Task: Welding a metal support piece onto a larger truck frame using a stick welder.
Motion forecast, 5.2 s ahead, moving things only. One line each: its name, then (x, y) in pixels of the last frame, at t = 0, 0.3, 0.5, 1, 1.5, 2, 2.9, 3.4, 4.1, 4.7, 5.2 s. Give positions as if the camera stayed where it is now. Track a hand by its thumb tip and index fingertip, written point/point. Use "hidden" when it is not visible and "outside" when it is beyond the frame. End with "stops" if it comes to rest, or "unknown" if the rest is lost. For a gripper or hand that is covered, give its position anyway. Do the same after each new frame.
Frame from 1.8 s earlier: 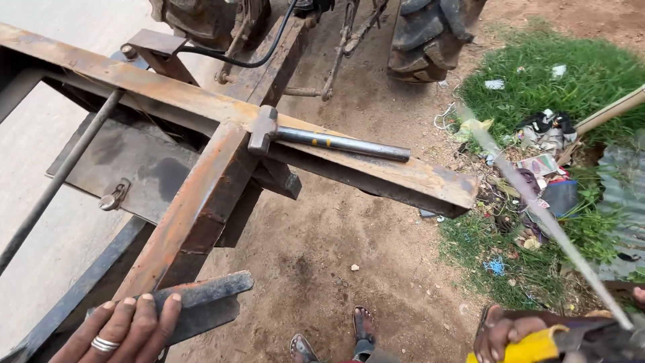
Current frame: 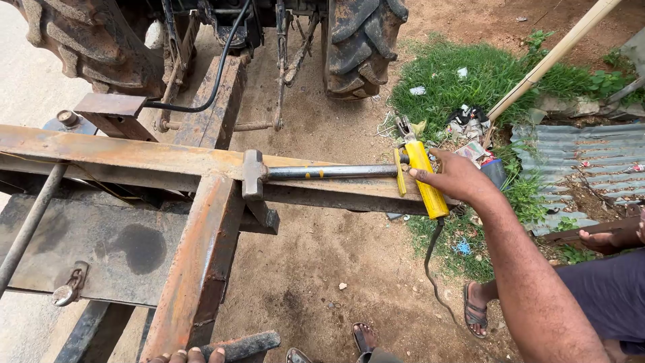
short steel channel piece: hidden outside (219, 353) (292, 303) (295, 326) (282, 331) (264, 332) (271, 318) (311, 295) (291, 298) (271, 300)
yellow electrode holder with welding rod: (421, 173) (392, 194) (392, 194) hidden hidden hidden hidden hidden hidden hidden hidden
right hand: (415, 177)/(433, 150) (342, 255)/(347, 223) outside/(254, 337) (281, 349)/(285, 311) (276, 353)/(268, 327) (264, 359)/(259, 310) (267, 349)/(254, 317) (257, 361)/(259, 317) (319, 357)/(314, 325) unknown

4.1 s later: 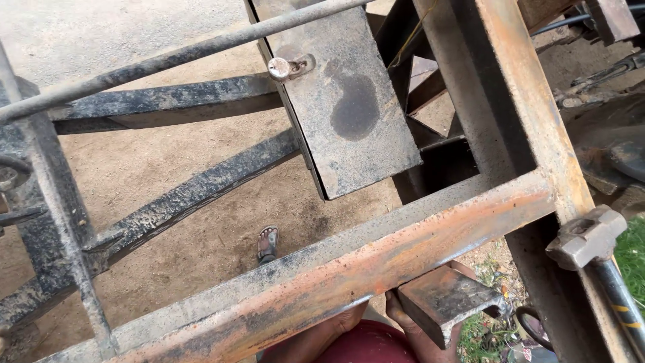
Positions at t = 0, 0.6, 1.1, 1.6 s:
short steel channel piece: (448, 300) (453, 295) (457, 290) (441, 266)
left hand: (374, 298)/(379, 283) (384, 296)/(384, 282) (375, 277)/(374, 264) (426, 349)/(400, 303)

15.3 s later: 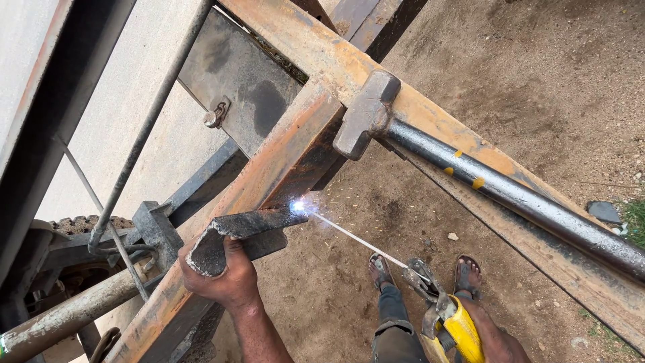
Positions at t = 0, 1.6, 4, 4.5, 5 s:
short steel channel piece: (247, 234) (252, 231) (231, 265) stops
yellow electrode holder with welding rod: (456, 327) (457, 324) (540, 300) outside outside
steel-handled hammer: (458, 165) (458, 165) (458, 165) (458, 165) (441, 113)
left hand: (231, 229)/(211, 233) (237, 227)/(214, 232) outside/(464, 334) outside/(417, 342) (542, 153)/(550, 111)
right hand: (455, 341)/(463, 297) (457, 336)/(463, 297) (559, 274)/(546, 261) outside/(485, 319) outside

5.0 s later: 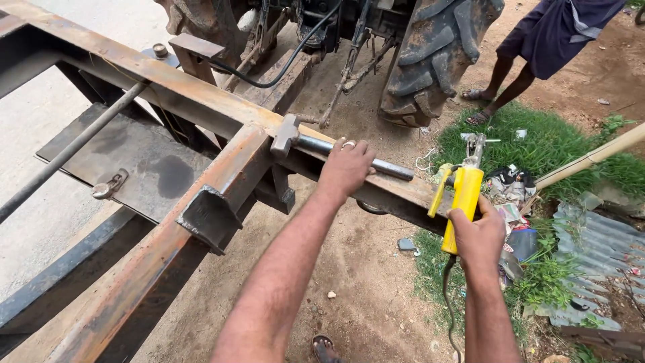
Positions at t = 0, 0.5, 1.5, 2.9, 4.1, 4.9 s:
short steel channel piece: (212, 219) (212, 219) (212, 219) (231, 233) (238, 259) outside
yellow electrode holder with welding rod: (463, 200) (424, 192) (421, 185) (392, 215) (392, 215) hidden
steel-handled hammer: (328, 148) (303, 310) outside (237, 325) outside (285, 286)
left hand: (374, 169)/(372, 152) (318, 306)/(312, 306) outside (242, 255)/(231, 210) (225, 259)/(227, 251) outside
right hand: (453, 211)/(464, 189) (419, 206)/(438, 196) (416, 196)/(443, 171) (220, 332)/(231, 327) outside (271, 297)/(273, 298)

